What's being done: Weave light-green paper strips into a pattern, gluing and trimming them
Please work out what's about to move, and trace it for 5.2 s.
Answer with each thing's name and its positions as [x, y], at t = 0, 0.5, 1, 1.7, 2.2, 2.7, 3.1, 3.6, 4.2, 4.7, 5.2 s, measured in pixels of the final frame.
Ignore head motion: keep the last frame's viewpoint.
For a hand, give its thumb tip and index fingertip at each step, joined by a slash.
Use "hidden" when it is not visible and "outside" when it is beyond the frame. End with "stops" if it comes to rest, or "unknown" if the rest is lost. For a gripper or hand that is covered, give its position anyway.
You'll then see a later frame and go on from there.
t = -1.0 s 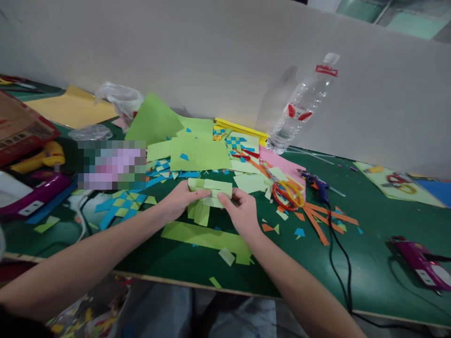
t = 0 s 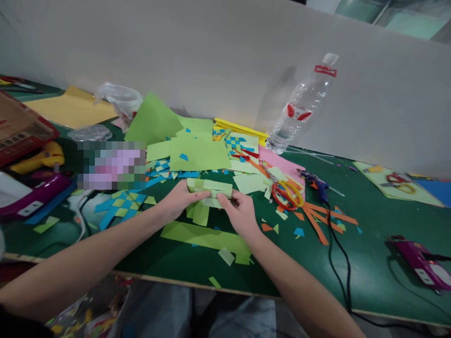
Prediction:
left hand: [213, 195]/[211, 187] [212, 194]/[209, 185] [212, 195]/[209, 186] [213, 195]/[211, 187] [213, 193]/[211, 187] [216, 201]/[216, 196] [213, 192]/[208, 203] [214, 193]/[214, 193] [215, 196]/[214, 194] [213, 191]/[213, 191] [209, 186]/[209, 181]
right hand: [218, 195]/[216, 202] [218, 196]/[216, 203] [217, 198]/[213, 204] [208, 206]/[208, 197] [222, 192]/[213, 193] [213, 198]/[213, 195] [217, 194]/[216, 199] [219, 193]/[220, 192] [218, 196]/[218, 195] [220, 194]/[219, 194] [214, 200]/[216, 199]

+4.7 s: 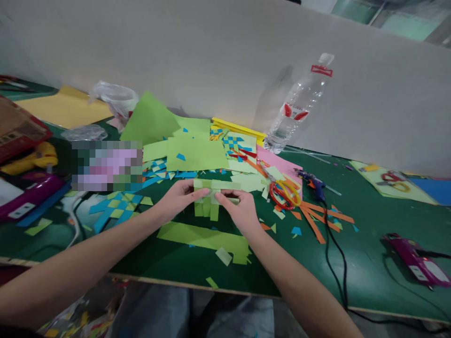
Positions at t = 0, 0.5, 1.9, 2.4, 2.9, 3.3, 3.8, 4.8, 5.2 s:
woven light-green paper strips: [211, 194] [208, 192] [209, 181] [209, 199] [208, 195] stops
left hand: [210, 191]/[211, 191] [206, 186]/[206, 181] [206, 186]/[200, 190] [213, 197]/[208, 198] [212, 198]/[212, 189] [211, 195]/[208, 186] [212, 196]/[209, 185] [211, 196]/[208, 186] [209, 195]/[206, 184]
right hand: [217, 194]/[216, 194] [211, 200]/[213, 199] [250, 176]/[241, 196] [218, 196]/[219, 195] [218, 194]/[217, 196] [215, 195]/[213, 197] [214, 196]/[212, 196] [215, 196]/[213, 194] [219, 194]/[216, 198]

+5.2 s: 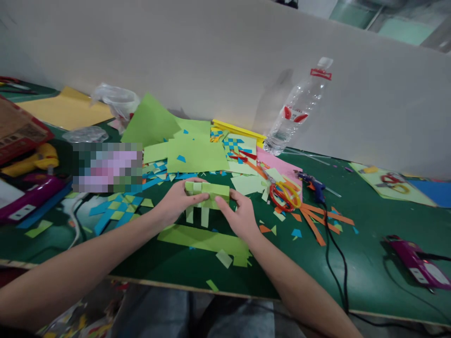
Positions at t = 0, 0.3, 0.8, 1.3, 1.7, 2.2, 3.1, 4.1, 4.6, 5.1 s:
woven light-green paper strips: [206, 196] [206, 198] [209, 201] [209, 203] [210, 204] [210, 205] [212, 206] [213, 200] [215, 196] [215, 196]
left hand: [210, 197]/[206, 186] [211, 197]/[207, 184] [212, 202]/[208, 187] [212, 203]/[206, 189] [212, 205]/[204, 192] [215, 206]/[204, 193] [208, 193]/[209, 193] [213, 199]/[210, 190] [213, 198]/[212, 195] [214, 199]/[214, 194]
right hand: [220, 196]/[216, 200] [225, 191]/[222, 190] [213, 210]/[216, 200] [210, 212]/[216, 201] [210, 215]/[215, 203] [209, 216]/[216, 203] [214, 209]/[217, 204] [216, 204]/[216, 202] [219, 200]/[219, 196] [220, 197]/[218, 195]

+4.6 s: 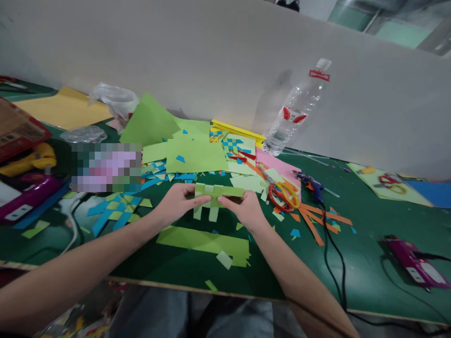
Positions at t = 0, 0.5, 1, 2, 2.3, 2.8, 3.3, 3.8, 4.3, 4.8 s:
woven light-green paper strips: [214, 196] [214, 196] [214, 197] [214, 197] [212, 200] [212, 201] [208, 192] [202, 186] [203, 186] [200, 180]
scissors with red and yellow handles: [278, 191] [278, 191] [278, 191] [278, 191] [278, 191] [278, 191] [278, 191] [278, 191] [275, 188] [283, 180]
left hand: [211, 198]/[211, 195] [212, 199]/[213, 194] [211, 193]/[206, 202] [209, 191]/[207, 197] [211, 192]/[211, 195] [213, 204]/[211, 198] [207, 193]/[204, 189] [199, 182]/[197, 180] [201, 183]/[199, 179] [199, 181]/[197, 176]
right hand: [218, 200]/[217, 196] [219, 197]/[217, 195] [218, 199]/[217, 195] [219, 197]/[219, 197] [218, 199]/[218, 201] [219, 201]/[219, 201] [255, 175]/[256, 171] [273, 190]/[282, 191] [275, 194]/[280, 195] [284, 189]/[293, 179]

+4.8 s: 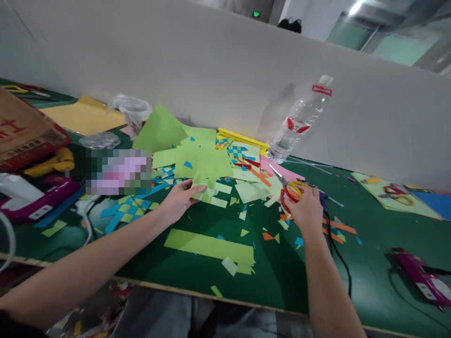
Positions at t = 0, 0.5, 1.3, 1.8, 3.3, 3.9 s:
woven light-green paper strips: [207, 186] [205, 185] [209, 189] [213, 194] [217, 195] [217, 194]
scissors with red and yellow handles: [288, 188] [281, 189] [251, 196] [249, 198] stops
left hand: [206, 186]/[204, 182] [204, 186]/[203, 182] [208, 189]/[205, 185] [213, 192]/[209, 195] [216, 201]/[216, 199] [217, 201]/[214, 202]
right hand: [288, 197]/[297, 188] [277, 187]/[277, 185] [255, 205]/[261, 187] [253, 206]/[257, 189] [251, 209]/[252, 191] [251, 209]/[253, 191]

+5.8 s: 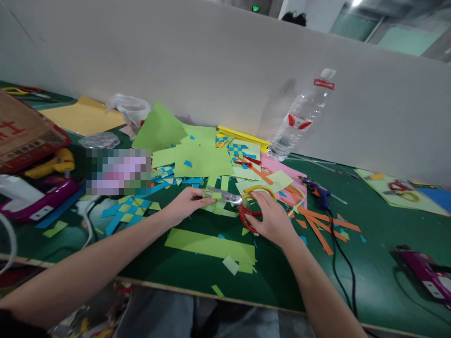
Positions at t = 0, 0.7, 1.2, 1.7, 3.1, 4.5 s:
scissors with red and yellow handles: [242, 201] [250, 196] [255, 192] [243, 201] [241, 204] [241, 204]
left hand: [217, 201]/[216, 202] [213, 192]/[213, 192] [211, 189]/[212, 189] [215, 197]/[215, 200] [216, 200]/[217, 195] [216, 198]/[216, 196]
right hand: [248, 212]/[248, 194] [254, 206]/[258, 190] [253, 205]/[264, 185] [244, 213]/[251, 191] [243, 217]/[246, 196] [245, 217]/[245, 197]

